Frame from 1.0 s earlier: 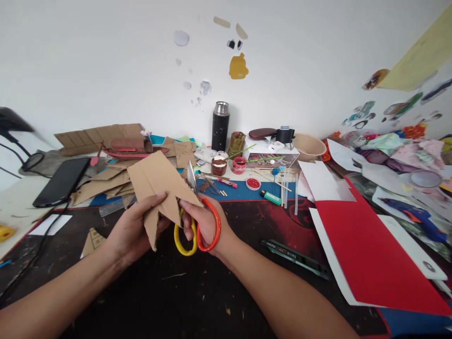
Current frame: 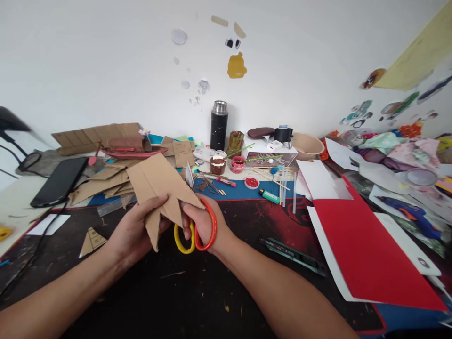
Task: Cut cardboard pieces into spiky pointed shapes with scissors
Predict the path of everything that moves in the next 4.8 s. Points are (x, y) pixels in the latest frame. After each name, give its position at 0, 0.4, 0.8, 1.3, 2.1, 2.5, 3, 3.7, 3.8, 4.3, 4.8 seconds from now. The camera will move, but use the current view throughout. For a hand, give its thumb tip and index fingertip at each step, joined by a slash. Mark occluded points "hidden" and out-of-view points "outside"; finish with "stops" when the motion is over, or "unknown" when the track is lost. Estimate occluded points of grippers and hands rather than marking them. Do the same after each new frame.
brown cardboard piece with spiky points: (158, 188) (164, 190) (137, 174) (138, 168) (124, 178) (110, 182) (147, 161) (167, 166) (167, 165) (164, 160) (163, 158)
scissors with red and yellow handles: (194, 212) (193, 213) (196, 209) (201, 203) (197, 211) (194, 213) (202, 205) (205, 200) (205, 199) (203, 202) (202, 202)
left hand: (171, 198)/(169, 200) (172, 198)/(163, 207) (149, 184)/(138, 182) (158, 184)/(153, 182) (140, 170)/(147, 168) (140, 185)/(147, 173) (137, 173)/(143, 170) (169, 197)/(173, 186) (172, 205)/(176, 190) (172, 200)/(172, 194) (171, 199)/(173, 196)
right hand: (173, 204)/(185, 212) (173, 206)/(184, 212) (181, 198)/(183, 203) (187, 190)/(190, 200) (181, 194)/(180, 210) (175, 200)/(175, 216) (193, 180)/(190, 201) (189, 186)/(198, 201) (189, 185)/(198, 200) (185, 188)/(194, 201) (185, 189)/(193, 203)

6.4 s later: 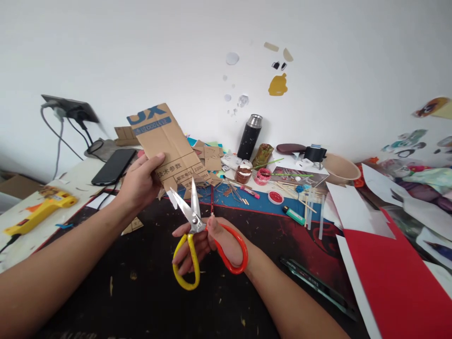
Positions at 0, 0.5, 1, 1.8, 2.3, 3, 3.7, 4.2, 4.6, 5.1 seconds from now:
brown cardboard piece with spiky points: hidden hidden (172, 153) (171, 155) (170, 155) (169, 156) (187, 170) (197, 166) (195, 163) (188, 168)
scissors with red and yellow handles: (201, 236) (206, 237) (207, 238) (207, 237) (204, 244) (233, 213) (225, 216) (231, 209) (229, 210) (229, 215)
right hand: (213, 213)/(174, 237) (209, 209)/(177, 245) (204, 210)/(180, 245) (198, 212)/(185, 248) (188, 224)/(186, 256) (235, 185)/(216, 201) (212, 199)/(207, 211) (219, 194)/(215, 204) (216, 196)/(213, 205) (217, 198)/(211, 209)

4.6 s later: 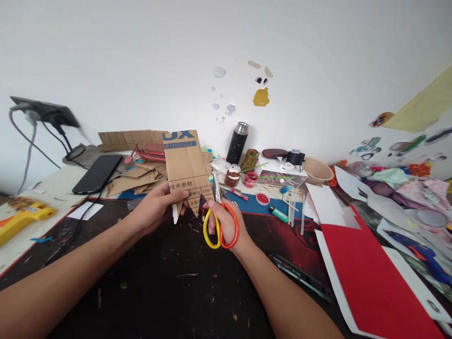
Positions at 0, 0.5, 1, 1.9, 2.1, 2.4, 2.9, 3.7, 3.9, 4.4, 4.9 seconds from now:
brown cardboard piece with spiky points: (186, 169) (179, 173) (175, 174) (177, 176) (179, 178) (182, 180) (189, 177) (196, 171) (191, 175) (158, 148) (153, 139)
scissors with red and yellow handles: (220, 212) (220, 217) (215, 221) (222, 215) (222, 213) (221, 215) (220, 212) (221, 211) (217, 214) (215, 215) (209, 219)
left hand: (193, 194)/(188, 194) (174, 184)/(181, 182) (172, 191)/(180, 188) (180, 179)/(180, 178) (181, 181)/(181, 178) (183, 183)/(181, 181) (184, 179)/(186, 185) (191, 192)/(185, 200) (187, 185)/(182, 193) (163, 165)/(157, 174) (161, 169)/(154, 169)
right hand: (207, 199)/(204, 208) (208, 201)/(202, 213) (203, 205)/(197, 217) (218, 188)/(209, 208) (214, 192)/(213, 215) (209, 198)/(209, 219) (208, 199)/(212, 214) (207, 199)/(212, 212) (203, 201)/(208, 215) (225, 191)/(191, 206) (192, 214)/(194, 210)

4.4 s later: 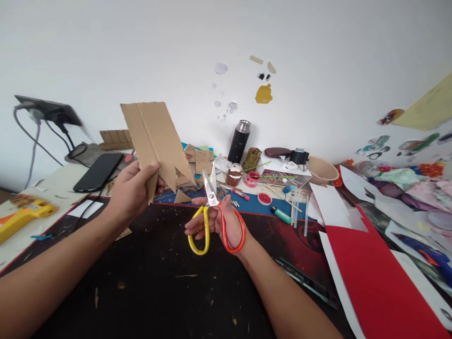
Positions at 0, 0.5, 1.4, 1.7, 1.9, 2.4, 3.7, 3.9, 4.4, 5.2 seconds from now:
brown cardboard piece with spiky points: (157, 146) (151, 137) (157, 146) (158, 149) (158, 150) (159, 152) (157, 149) (154, 146) (165, 156) (167, 162)
scissors with red and yellow handles: (215, 215) (209, 219) stops
left hand: (163, 163)/(156, 172) (159, 167)/(152, 167) (166, 174)/(158, 169) (168, 176)/(160, 171) (168, 175)/(160, 171) (168, 177)/(162, 170) (166, 173)/(161, 168) (165, 173)/(162, 166) (175, 180)/(165, 176) (178, 182)/(167, 181)
right hand: (225, 191)/(190, 205) (192, 214)/(194, 210) (186, 217)/(203, 222) (187, 215)/(202, 221) (186, 214)/(202, 219) (188, 212)/(202, 219) (183, 224)/(195, 216) (180, 226)/(194, 216) (184, 219)/(201, 218) (191, 215)/(203, 219)

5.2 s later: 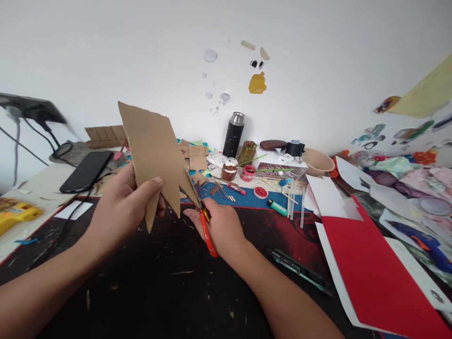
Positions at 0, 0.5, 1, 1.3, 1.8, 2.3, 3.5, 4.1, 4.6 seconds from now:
brown cardboard piece with spiky points: (155, 157) (155, 156) (155, 152) (153, 149) (153, 153) (153, 155) (167, 166) (173, 169) (189, 184)
scissors with red and yellow handles: (204, 218) (205, 217) (207, 216) (206, 216) (205, 216) (205, 218) (209, 219) (217, 204) (221, 203)
left hand: (167, 178)/(156, 177) (168, 180)/(157, 177) (165, 175)/(155, 172) (165, 174)/(155, 171) (164, 175)/(154, 176) (162, 176)/(151, 176) (176, 187)/(167, 182) (176, 187)/(166, 187) (186, 197)/(176, 198)
right hand: (185, 212)/(198, 215) (189, 210)/(197, 217) (183, 205)/(195, 217) (184, 202)/(190, 214) (181, 208)/(189, 215) (184, 207)/(188, 213) (189, 206)/(201, 217) (206, 186)/(207, 206) (211, 181)/(207, 205)

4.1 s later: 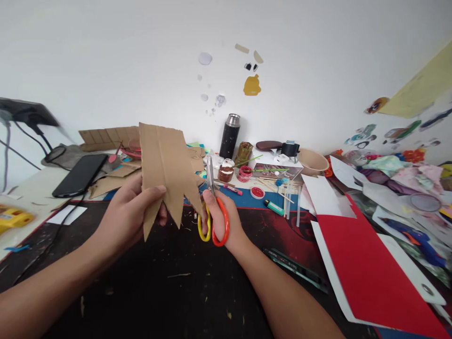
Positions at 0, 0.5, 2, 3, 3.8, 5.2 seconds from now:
brown cardboard piece with spiky points: (168, 171) (185, 186) (173, 176) (177, 176) (178, 167) (194, 168)
left hand: (172, 189)/(162, 189) (182, 199)/(172, 200) (171, 190)/(161, 196) (180, 190)/(177, 194) (174, 184)/(181, 182) (189, 211)/(185, 178)
right hand: (202, 188)/(204, 207) (207, 183)/(203, 206) (200, 190)/(197, 214) (196, 196)/(200, 214) (195, 197)/(199, 209) (185, 204)/(195, 208)

